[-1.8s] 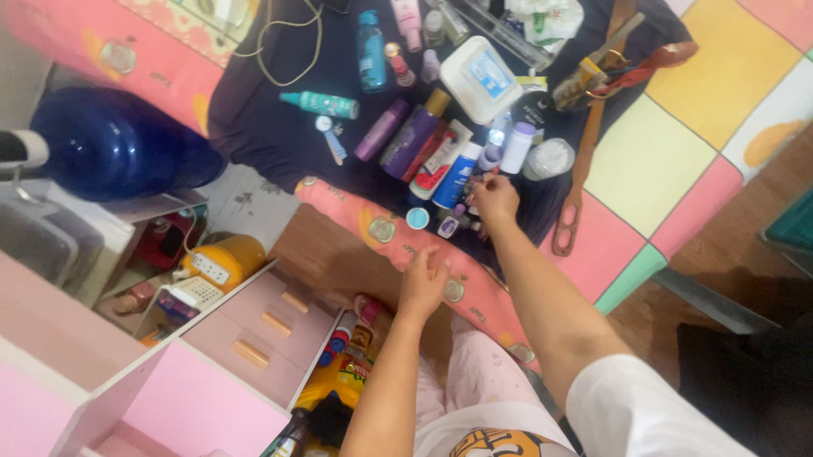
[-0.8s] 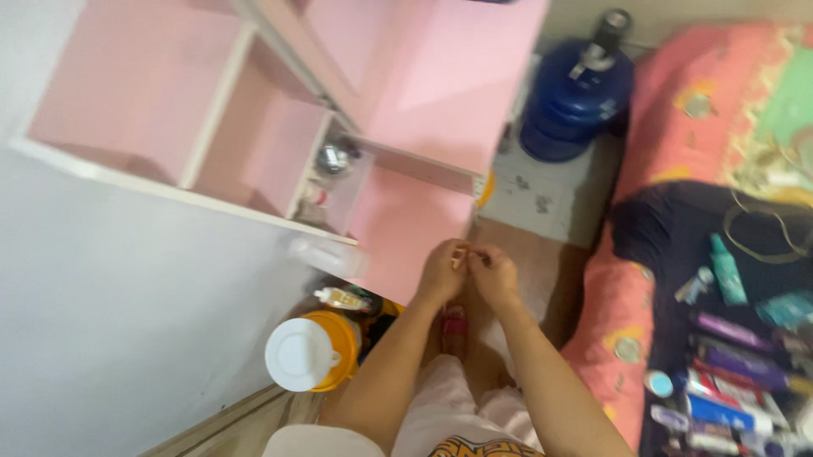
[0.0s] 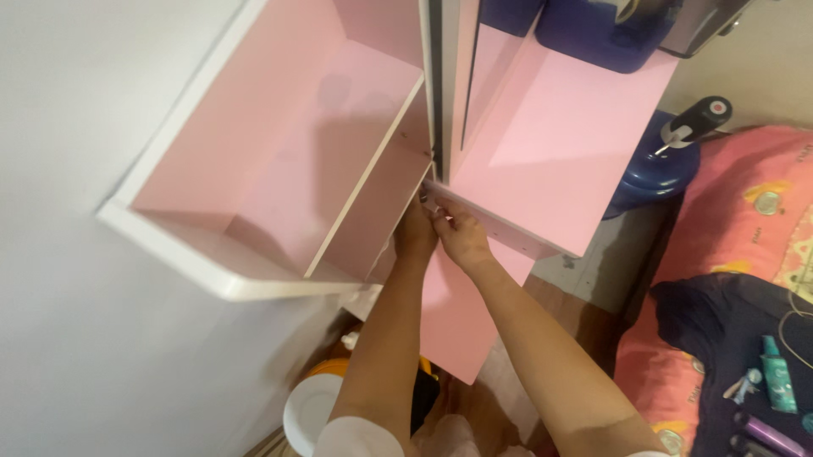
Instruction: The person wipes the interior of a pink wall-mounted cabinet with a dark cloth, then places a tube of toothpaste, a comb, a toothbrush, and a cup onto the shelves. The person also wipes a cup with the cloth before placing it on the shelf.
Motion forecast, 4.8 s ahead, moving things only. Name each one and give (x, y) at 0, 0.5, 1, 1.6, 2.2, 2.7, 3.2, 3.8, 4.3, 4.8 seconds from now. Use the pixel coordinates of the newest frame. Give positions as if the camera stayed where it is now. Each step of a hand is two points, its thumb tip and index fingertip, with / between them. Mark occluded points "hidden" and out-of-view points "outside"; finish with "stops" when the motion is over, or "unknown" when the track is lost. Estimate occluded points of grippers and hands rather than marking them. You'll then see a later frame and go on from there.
small dark cosmetic stick: hidden hidden (511, 265) (667, 436) outside hidden hidden hidden hidden hidden
white bottle with pink label: (399, 246) (399, 246) (399, 246) (399, 246) (399, 246) (399, 246) (399, 246) (399, 246) (429, 259) (460, 273)
left hand: (427, 201)/(417, 181) (419, 189)/(414, 180) (521, 275)/(519, 260) (694, 454)/(702, 441) outside outside (596, 364)/(598, 348) (423, 291)/(422, 278) (446, 299)/(430, 283) (452, 301)/(448, 287)
right hand: (437, 215)/(440, 202) (449, 234)/(454, 214) (511, 274)/(514, 255) (666, 437)/(669, 436) outside (687, 452)/(686, 447) (602, 353)/(598, 345) (404, 283)/(397, 256) (376, 257)/(385, 251) (455, 280)/(460, 264)

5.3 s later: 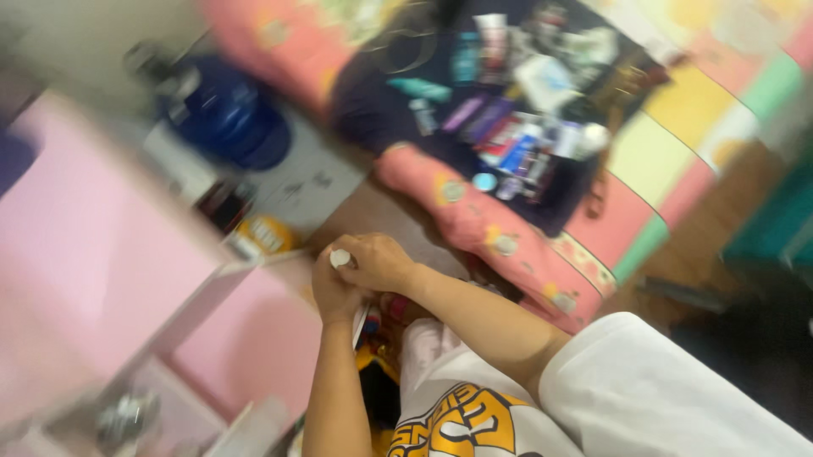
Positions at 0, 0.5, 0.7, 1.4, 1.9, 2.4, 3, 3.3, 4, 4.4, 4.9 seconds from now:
white bottle with pink label: (340, 259) (537, 186) (590, 166) (646, 84) (669, 91) stops
clear bottle with white cap: (176, 411) (176, 411) (176, 411) (176, 411) (176, 411) (176, 411) hidden hidden (225, 407) (273, 344) (478, 185)
left hand: (365, 261)/(348, 248) (531, 207)/(525, 180) (541, 210)/(536, 187) (564, 143)/(554, 135) (514, 134)/(509, 132) (352, 214)/(343, 211) (254, 384)/(248, 374) (265, 367)/(244, 375) (277, 370)/(249, 385) (284, 333)/(261, 334) (482, 193)/(478, 177)
right hand: (340, 269)/(339, 250) (528, 194)/(532, 185) (583, 173)/(588, 165) (630, 101)/(650, 88) (495, 84)/(498, 70) (370, 193)/(363, 184) (224, 420)/(213, 413) (219, 418)/(215, 408) (238, 409)/(220, 408) (282, 349)/(270, 339) (473, 194)/(476, 178)

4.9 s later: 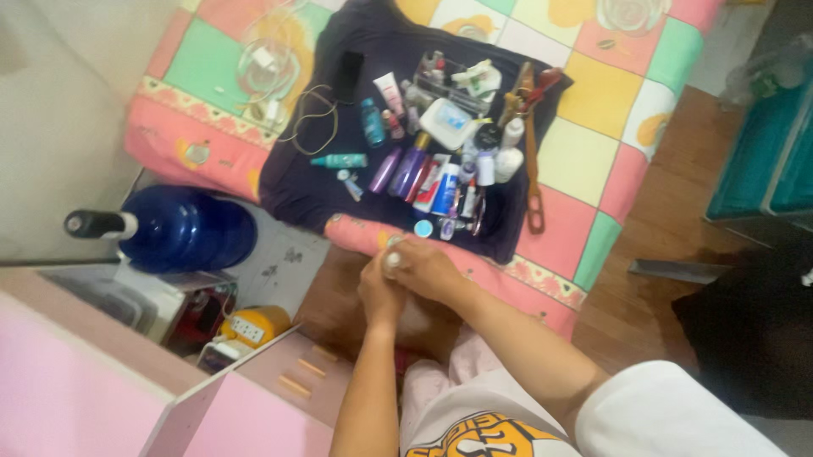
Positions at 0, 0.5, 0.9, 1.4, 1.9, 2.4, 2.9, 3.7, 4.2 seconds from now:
clear bottle with white cap: (393, 260) (562, 139) (559, 120) (569, 125) stops
clear pump bottle with white nozzle: hidden hidden hidden hidden hidden hidden hidden outside (389, 276)
left hand: (401, 264)/(393, 250) (499, 235)/(492, 213) (504, 238)/(496, 222) (490, 221)/(482, 210) (411, 249)/(400, 245) (297, 445)/(282, 451) outside outside/(267, 448) (366, 281)/(382, 267)
right hand: (389, 272)/(388, 255) (546, 183)/(549, 173) (536, 171)/(539, 162) (532, 200)/(553, 196) (414, 227)/(411, 227) (296, 433)/(285, 430) outside outside (393, 292)/(388, 271)

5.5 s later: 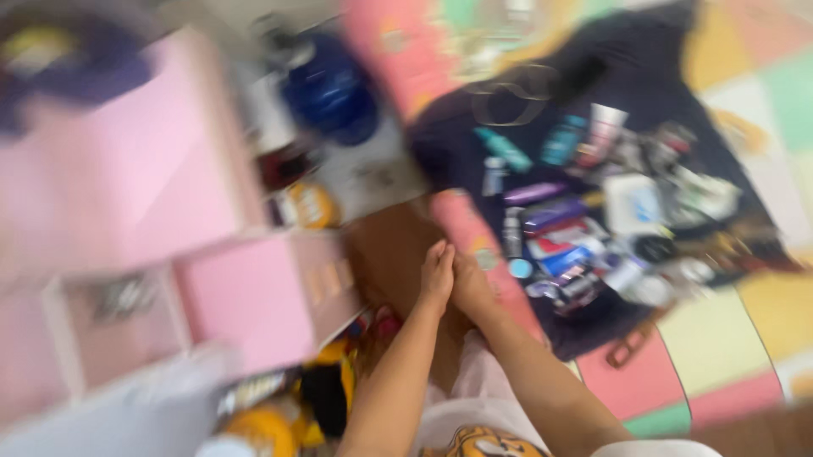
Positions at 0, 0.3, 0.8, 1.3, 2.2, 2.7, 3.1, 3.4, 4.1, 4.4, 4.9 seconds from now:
small holder of metal grooming tools: (123, 296) (123, 296) (123, 296) (123, 296) (138, 356) (231, 328) (408, 276) (521, 274) (617, 295) stops
left hand: (449, 248)/(447, 242) (340, 258)/(346, 250) (166, 367)/(173, 357) (182, 359)/(183, 352) (166, 353)/(163, 355) (256, 319)/(242, 309) (407, 278)/(396, 258) (499, 283)/(490, 262) (540, 308)/(528, 296) (532, 293)/(521, 281) (432, 242)/(434, 237)
right hand: (449, 268)/(447, 260) (357, 279)/(350, 276) (197, 371)/(187, 360) (169, 349)/(164, 332) (198, 346)/(188, 343) (269, 338)/(264, 330) (414, 301)/(415, 296) (501, 303)/(507, 300) (582, 315)/(592, 313) (548, 298)/(555, 298) (429, 250)/(425, 244)

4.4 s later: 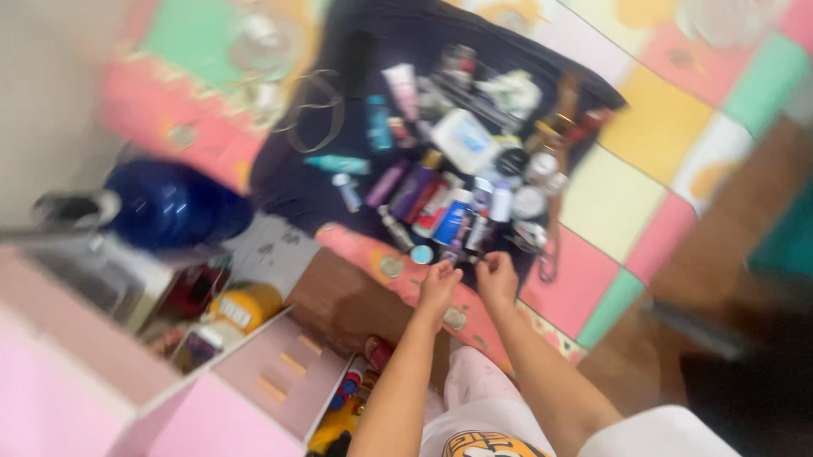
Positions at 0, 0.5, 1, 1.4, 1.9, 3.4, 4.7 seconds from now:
left hand: (460, 270)/(449, 261) (326, 296)/(331, 285) outside outside outside (343, 329)/(332, 321) (357, 353)/(350, 345)
right hand: (482, 261)/(489, 256) (331, 301)/(325, 298) outside outside outside (355, 339)/(355, 310) (352, 339)/(348, 333)

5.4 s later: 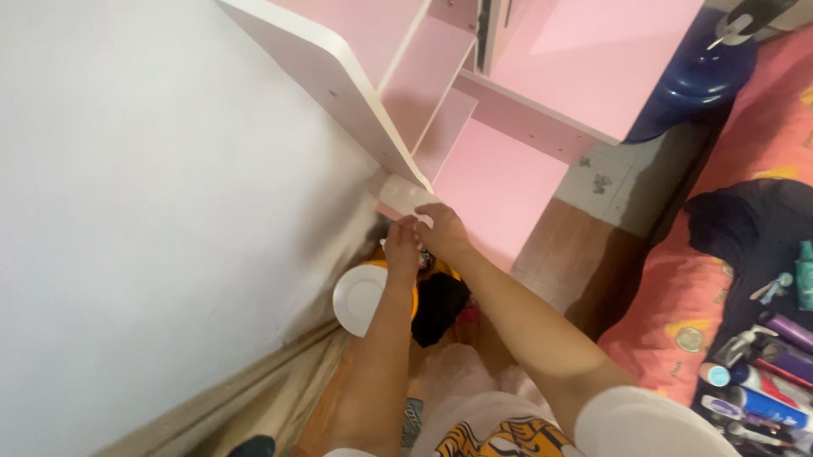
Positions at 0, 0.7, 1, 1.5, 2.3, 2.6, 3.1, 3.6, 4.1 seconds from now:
translucent white plastic cup: (406, 198) (482, 224) (665, 296) (793, 450) outside outside outside outside hidden
left hand: (409, 224)/(413, 217) (473, 238)/(483, 240) (639, 299)/(635, 301) outside outside outside (742, 370)/(757, 377) (517, 331)/(515, 322) (465, 316)/(449, 294)
right hand: (420, 224)/(419, 209) (488, 247)/(495, 236) (645, 315)/(664, 302) outside outside outside (773, 406)/(776, 389) (528, 358)/(513, 330) (483, 333)/(481, 309)

